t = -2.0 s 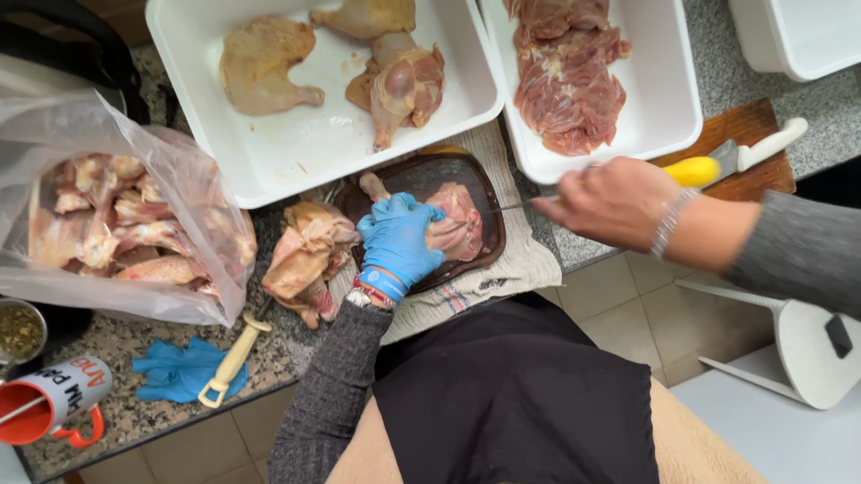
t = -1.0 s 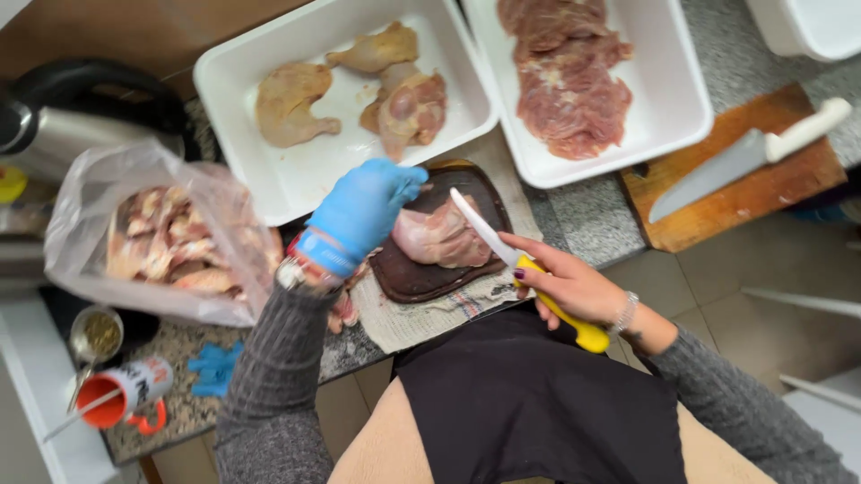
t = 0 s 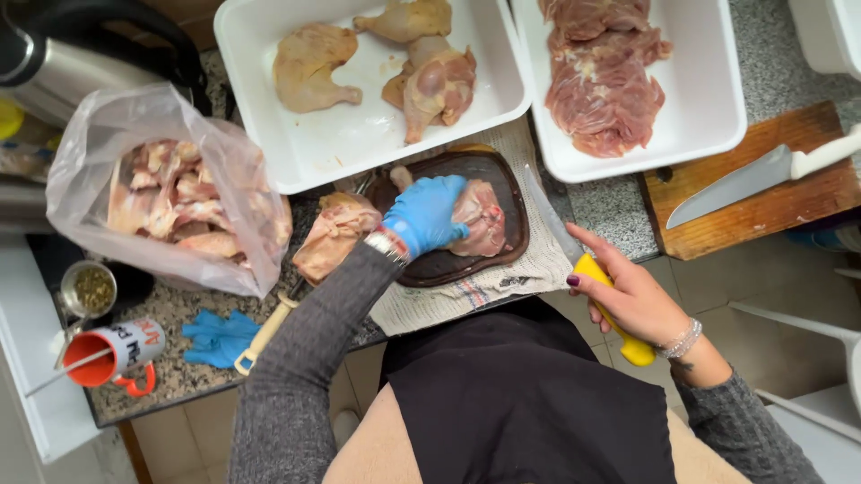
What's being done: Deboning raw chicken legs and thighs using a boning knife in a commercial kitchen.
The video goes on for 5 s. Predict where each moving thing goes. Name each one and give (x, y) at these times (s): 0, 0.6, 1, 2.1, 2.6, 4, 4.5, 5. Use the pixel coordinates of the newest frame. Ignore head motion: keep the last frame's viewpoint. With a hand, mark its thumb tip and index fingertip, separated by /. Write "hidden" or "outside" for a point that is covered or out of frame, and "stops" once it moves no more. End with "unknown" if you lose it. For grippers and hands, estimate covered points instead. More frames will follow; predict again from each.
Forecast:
yellow-handled boning knife: (583, 262) (607, 273) (588, 245) (548, 263) (544, 285) (524, 311) (517, 274) (515, 253)
skinned raw chicken leg quarter: (467, 215) (445, 228) (447, 206) (449, 204) (439, 199) (441, 205) (445, 206) (450, 199)
left hand: (470, 215)/(472, 180) (439, 247)/(441, 248) (439, 266)/(442, 252) (460, 233)/(445, 219) (441, 241)/(459, 229) (445, 241)/(469, 218) (446, 237)/(465, 228) (457, 237)/(465, 222)
right hand: (575, 281)/(569, 227) (597, 298)/(590, 240) (579, 271)/(549, 218) (539, 290)/(519, 248) (526, 309)/(524, 264) (517, 334)/(515, 291) (525, 300)/(497, 257) (524, 277)/(500, 239)

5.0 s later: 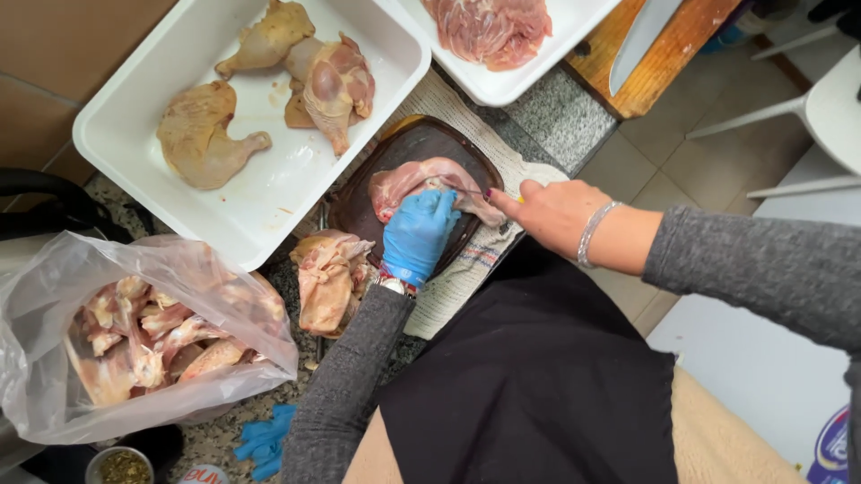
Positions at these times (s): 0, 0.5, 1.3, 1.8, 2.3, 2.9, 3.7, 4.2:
yellow-handled boning knife: (518, 200) (579, 253) (558, 206) (518, 188) (596, 224) (575, 234) (517, 235) (504, 230)
skinned raw chicken leg quarter: (428, 181) (429, 175) (464, 191) (453, 200) (437, 215) (438, 207) (429, 234) (432, 233)
left hand: (455, 214)/(454, 196) (472, 209)/(452, 197) (462, 185)/(466, 173) (456, 197)/(462, 171) (468, 208)/(472, 203) (454, 176)/(432, 172) (428, 192)/(413, 181) (423, 191)/(409, 187)
right hand: (538, 219)/(496, 194) (580, 271)/(546, 231) (557, 234)/(523, 197) (530, 207)/(493, 178) (613, 252)/(566, 208) (586, 259)/(586, 255) (526, 253)/(537, 244) (509, 249)/(523, 239)

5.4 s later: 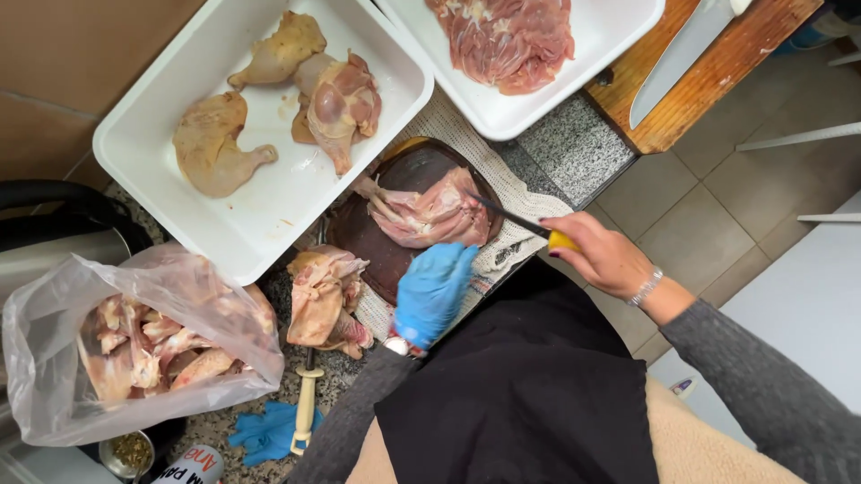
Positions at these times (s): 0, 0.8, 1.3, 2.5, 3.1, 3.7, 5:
yellow-handled boning knife: (553, 237) (536, 201) (544, 224) (544, 280) (487, 245) (513, 246) (499, 247)
skinned raw chicken leg quarter: (428, 215) (429, 220) (434, 219) (447, 216) stops
left hand: (466, 264)/(458, 246) (475, 282)/(468, 250) (490, 270)/(485, 245) (435, 238)/(426, 216) (442, 237)/(430, 209) (441, 239)/(433, 203) (439, 239)/(439, 216)
right hand: (555, 253)/(546, 224) (563, 218)/(528, 211) (556, 243)/(534, 225) (562, 306)/(518, 259) (510, 273)/(465, 227) (547, 270)/(492, 237) (525, 273)/(475, 235)

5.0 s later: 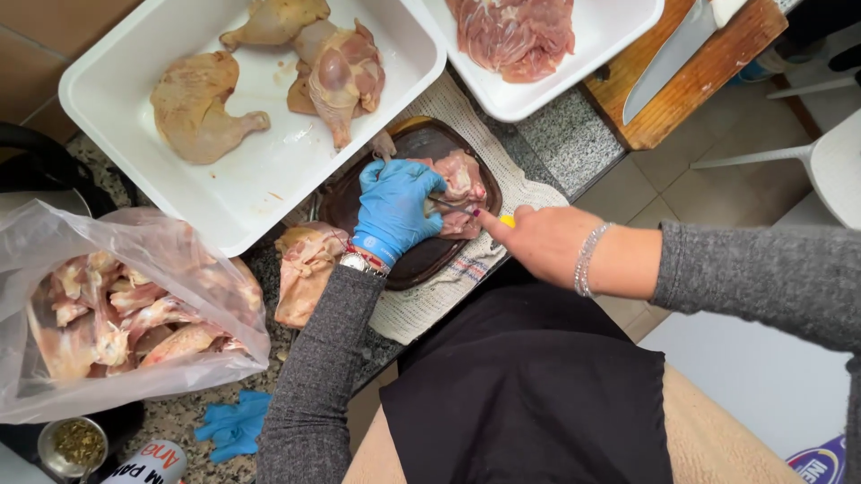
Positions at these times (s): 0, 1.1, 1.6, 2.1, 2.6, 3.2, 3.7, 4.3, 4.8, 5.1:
yellow-handled boning knife: (504, 221) (506, 214) (575, 205) (585, 249) (562, 256) (512, 261) (498, 254) (495, 248) (501, 236) (501, 236)
skinned raw chicken leg quarter: (451, 192) (447, 188) (449, 192) (453, 180) (416, 206) (407, 194) stops
left hand: (438, 216)/(440, 191) (440, 223)/(452, 200) (440, 223)/(445, 209) (454, 185)/(448, 189) (433, 217)/(414, 218) (434, 207)/(423, 206) (434, 206)/(416, 212) (431, 208)/(415, 204) (431, 207)/(414, 206) (430, 212)/(414, 213)
right hand: (531, 247)/(480, 209) (525, 230)/(481, 212) (587, 223)/(547, 199) (588, 274)/(615, 267) (568, 286)/(588, 276) (519, 293)/(538, 279) (500, 277)/(513, 262) (499, 272)/(512, 255) (509, 263)/(521, 243) (510, 258)/(523, 237)

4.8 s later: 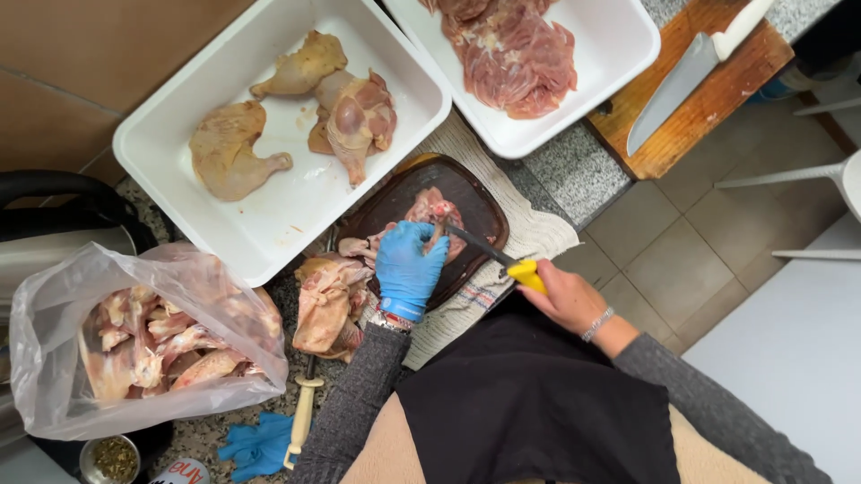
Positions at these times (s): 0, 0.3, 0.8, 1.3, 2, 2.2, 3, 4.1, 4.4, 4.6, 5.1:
yellow-handled boning knife: (515, 266) (516, 266) (482, 245) (609, 238) (516, 237) (492, 240) (604, 246) (419, 244) (454, 245) (467, 257) (526, 242)
skinned raw chicken leg quarter: (428, 221) (429, 223) (431, 226) (441, 230) (428, 244) (425, 249) (426, 243) (409, 247) (422, 234) stops
left hand: (447, 239)/(431, 238) (446, 244)/(431, 245) (445, 244)/(433, 237) (441, 248)/(442, 223) (432, 213)/(416, 206) (441, 220)/(436, 207) (400, 258)/(378, 243) (387, 270)/(366, 264) (385, 259)/(363, 262) (382, 248)/(362, 257) (378, 250)/(368, 250)
right hand: (523, 293)/(536, 273) (524, 287)/(537, 267) (487, 276)/(506, 263) (596, 268)/(628, 257) (533, 246)/(505, 223) (505, 243)/(482, 228) (616, 270)/(590, 237) (452, 252)/(432, 242) (480, 266)/(443, 243) (493, 274)/(453, 249) (576, 268)/(511, 226)

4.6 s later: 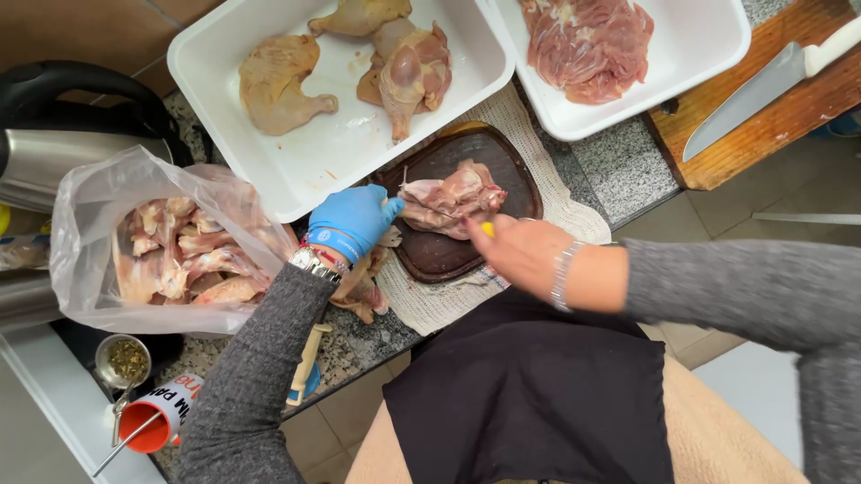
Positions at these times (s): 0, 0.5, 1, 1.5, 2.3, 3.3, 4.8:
yellow-handled boning knife: (484, 227) (550, 220) (538, 215) (533, 228) (538, 250) (484, 210) (521, 245)
left hand: (401, 204)/(379, 210) (396, 205)/(386, 203) (400, 203)/(391, 203) (391, 204)/(385, 204) (387, 208)/(385, 204) (400, 238)/(391, 249) (415, 255)/(420, 279)
right hand: (507, 249)/(472, 217) (595, 255)/(538, 201) (544, 230)/(560, 206) (532, 244)/(551, 224) (536, 264)/(553, 247) (495, 224)/(511, 197) (518, 260)/(538, 252)

